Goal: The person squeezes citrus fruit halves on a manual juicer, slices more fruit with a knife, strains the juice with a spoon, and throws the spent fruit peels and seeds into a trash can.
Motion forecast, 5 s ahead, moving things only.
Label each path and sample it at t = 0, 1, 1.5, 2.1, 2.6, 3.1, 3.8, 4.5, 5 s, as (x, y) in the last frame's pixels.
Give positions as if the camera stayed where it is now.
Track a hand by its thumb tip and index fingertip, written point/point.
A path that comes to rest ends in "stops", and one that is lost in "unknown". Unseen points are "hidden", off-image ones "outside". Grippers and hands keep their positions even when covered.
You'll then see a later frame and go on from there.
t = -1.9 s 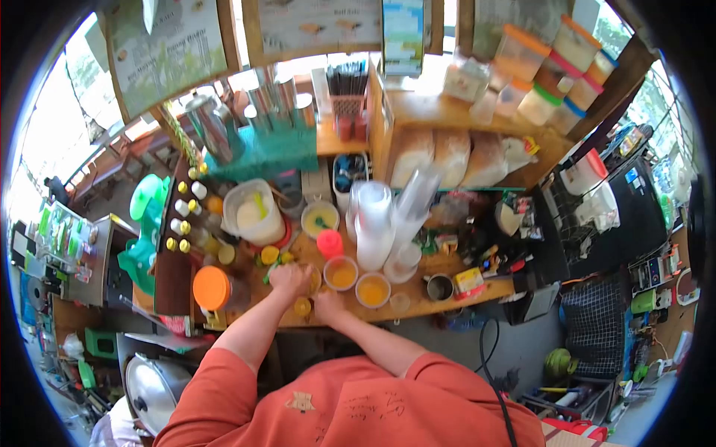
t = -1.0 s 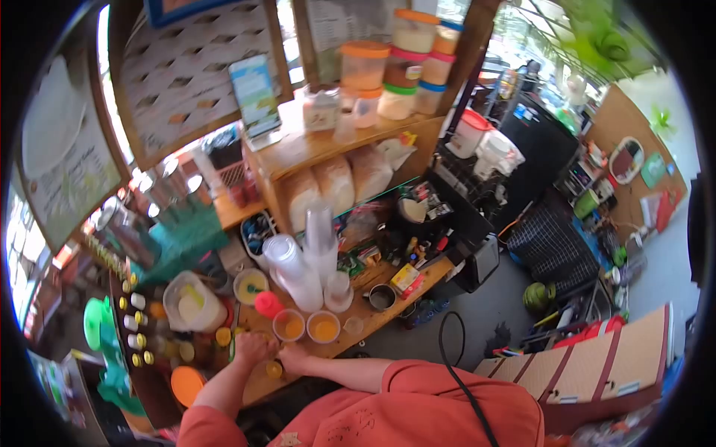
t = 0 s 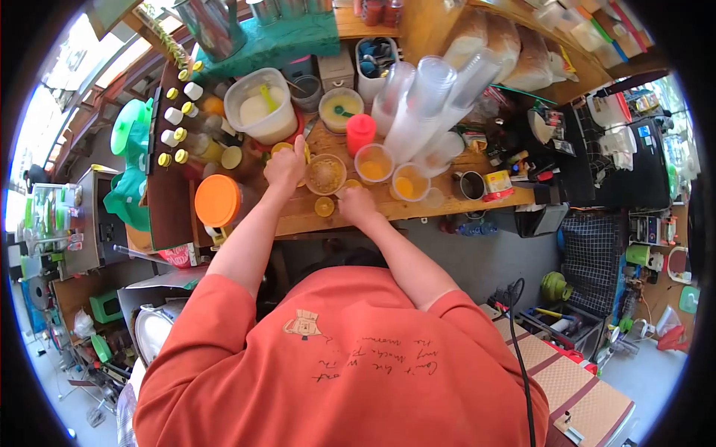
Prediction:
citrus half: hidden (295, 176) (320, 169) stops
left hand: (298, 144)/(290, 158) (293, 181)/(287, 164) (321, 177)/(322, 157) (337, 171)/(320, 169) (336, 159)/(316, 169) (341, 168)/(316, 170) (321, 155)/(307, 171) (333, 164)/(317, 175) (331, 158)/(319, 169)

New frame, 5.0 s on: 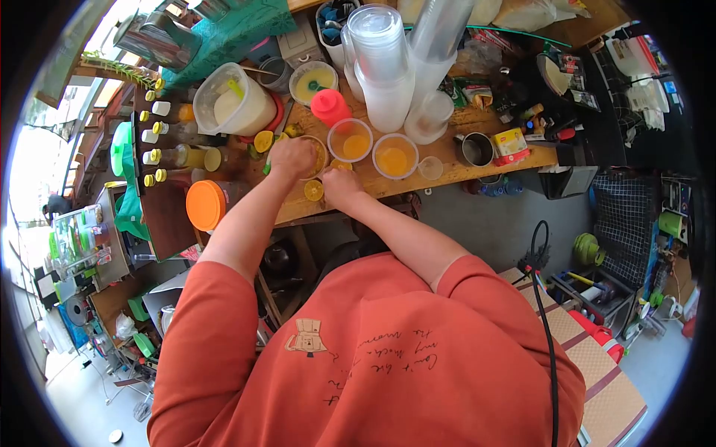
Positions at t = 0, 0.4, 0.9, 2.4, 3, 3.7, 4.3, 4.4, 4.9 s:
citrus half: (302, 153) (306, 152) (278, 143) stops
citrus half: (313, 191) (313, 191) (313, 191) (303, 159) stops
left hand: (309, 141)/(300, 153) (313, 147)/(306, 151) (264, 144)/(262, 152) (313, 164)/(296, 168) (310, 151)/(290, 169) (306, 151)/(294, 168) (317, 161)/(292, 168) (317, 160)/(291, 168) (311, 156)/(293, 166)

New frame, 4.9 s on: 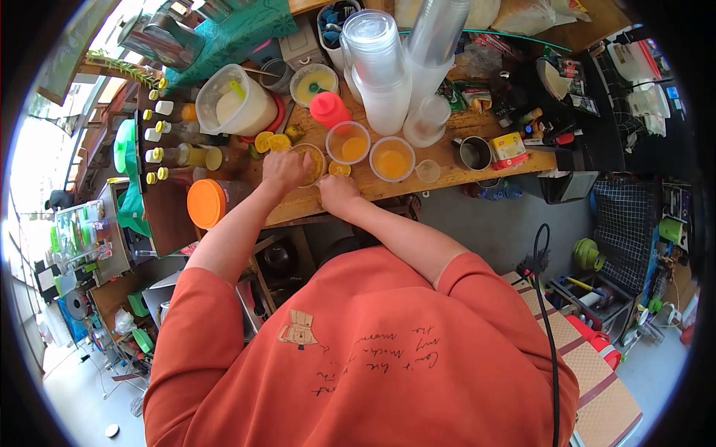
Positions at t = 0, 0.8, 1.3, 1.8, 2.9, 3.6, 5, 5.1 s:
manual citrus juicer: (308, 163) (305, 165) (305, 166) (306, 167) (294, 171) (297, 171) (308, 165) (307, 167)
citrus half: (299, 162) (298, 165) (297, 165) (299, 162) (280, 144) stops
citrus half: (339, 169) (339, 169) (339, 169) (339, 169) (347, 173) (285, 170) (299, 162) (295, 163)
left hand: (310, 157)/(293, 167) (304, 156)/(294, 171) (311, 162)/(290, 168) (299, 152)/(293, 166) (315, 200)/(313, 186) (294, 179)/(280, 160) (304, 150)/(289, 167) (306, 149)/(285, 166)
right hand: (327, 191)/(327, 190) (326, 195)/(326, 192) (325, 192)/(325, 193) (326, 195)/(329, 189) (337, 181)/(360, 172) (315, 183)/(327, 176) (326, 193)/(326, 192) (328, 194)/(327, 194)

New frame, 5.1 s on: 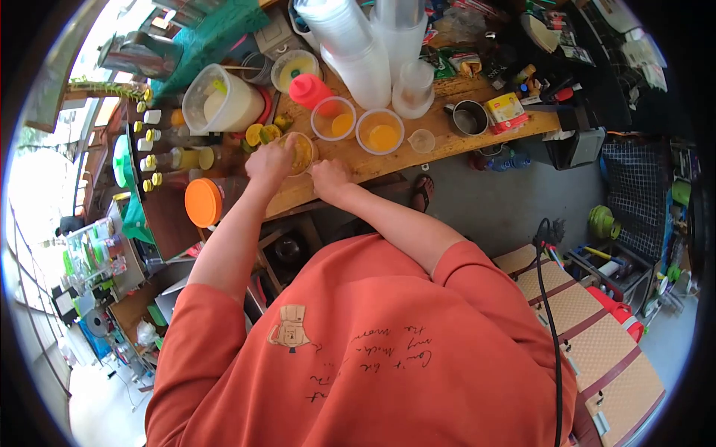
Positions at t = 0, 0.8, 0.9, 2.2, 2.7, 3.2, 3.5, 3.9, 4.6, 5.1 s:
citrus half: (284, 150) (286, 151) (289, 149) (291, 153) (292, 151) (288, 154) (289, 153) (290, 152) (248, 156) (248, 156)
left hand: (293, 134)/(275, 155) (300, 144)/(281, 156) (297, 138)/(283, 154) (305, 145)/(287, 161) (292, 134)/(288, 154) (300, 142)/(286, 155) (289, 137)/(285, 155) (303, 139)/(292, 155) (250, 158)/(251, 168) (302, 241)/(298, 235)
right hand: (321, 177)/(321, 177) (318, 179)/(319, 175) (318, 179)/(319, 175) (321, 180)/(324, 174) (324, 180)/(326, 174) (323, 182)/(324, 180) (322, 183)/(323, 184) (322, 182)/(323, 183) (334, 182)/(340, 175) (355, 212)/(366, 202)

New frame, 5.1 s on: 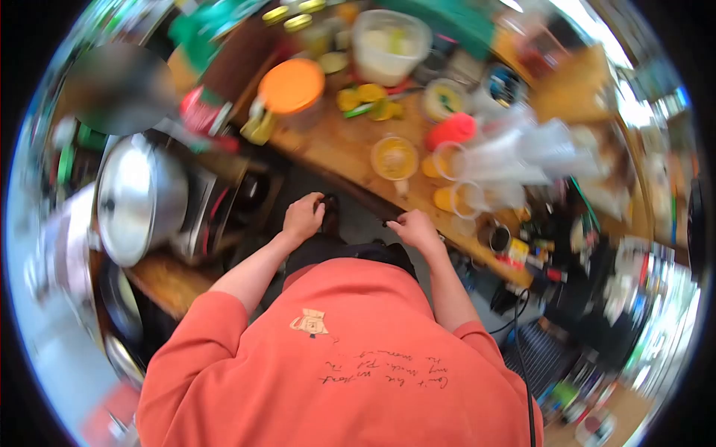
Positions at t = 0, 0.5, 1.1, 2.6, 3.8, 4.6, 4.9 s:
green-handled knife: (365, 108) (365, 108) (365, 108) (365, 108) (382, 99) (297, 166) (289, 168)
green citrus fruit: hidden hidden hidden (275, 268) (395, 203) (357, 176) (327, 151)
left hand: (322, 204)/(321, 196) (283, 298)/(282, 295) (264, 273)/(264, 270) (283, 273)/(272, 263) (364, 121)/(366, 110) (277, 189)/(283, 190) (268, 183)/(280, 168)
right hand: (390, 226)/(400, 226) (332, 275)/(338, 267) (293, 251)/(294, 251) (287, 266)/(291, 259) (381, 207)/(396, 199) (351, 183)/(364, 169) (330, 161)/(325, 141)

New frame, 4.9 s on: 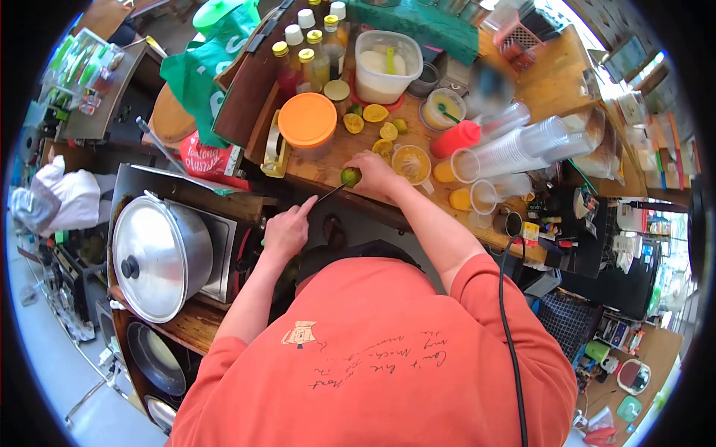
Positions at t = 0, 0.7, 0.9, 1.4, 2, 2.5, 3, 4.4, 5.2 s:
green-handled knife: (320, 200) (325, 184) (324, 183) (322, 187) (320, 189) (322, 190) (333, 185) (374, 128) (374, 128)
green citrus fruit: (350, 177) (351, 169) (351, 169) (351, 169) (349, 169) (349, 168) (351, 167) (409, 176) (424, 162)
left hand: (304, 218)/(312, 201) (312, 199)/(325, 179) (313, 197)/(325, 178) (332, 188)/(344, 168) (327, 191)/(337, 173) (319, 199)/(330, 179) (323, 198)/(333, 178) (403, 163)/(407, 174) (428, 172)/(416, 155)
right hand: (356, 186)/(347, 167) (364, 174)/(349, 154) (361, 177)/(346, 158) (358, 177)/(346, 162) (357, 178)/(345, 161) (359, 178)/(347, 158) (350, 181)/(366, 172) (401, 187)/(417, 169) (426, 196)/(427, 190)

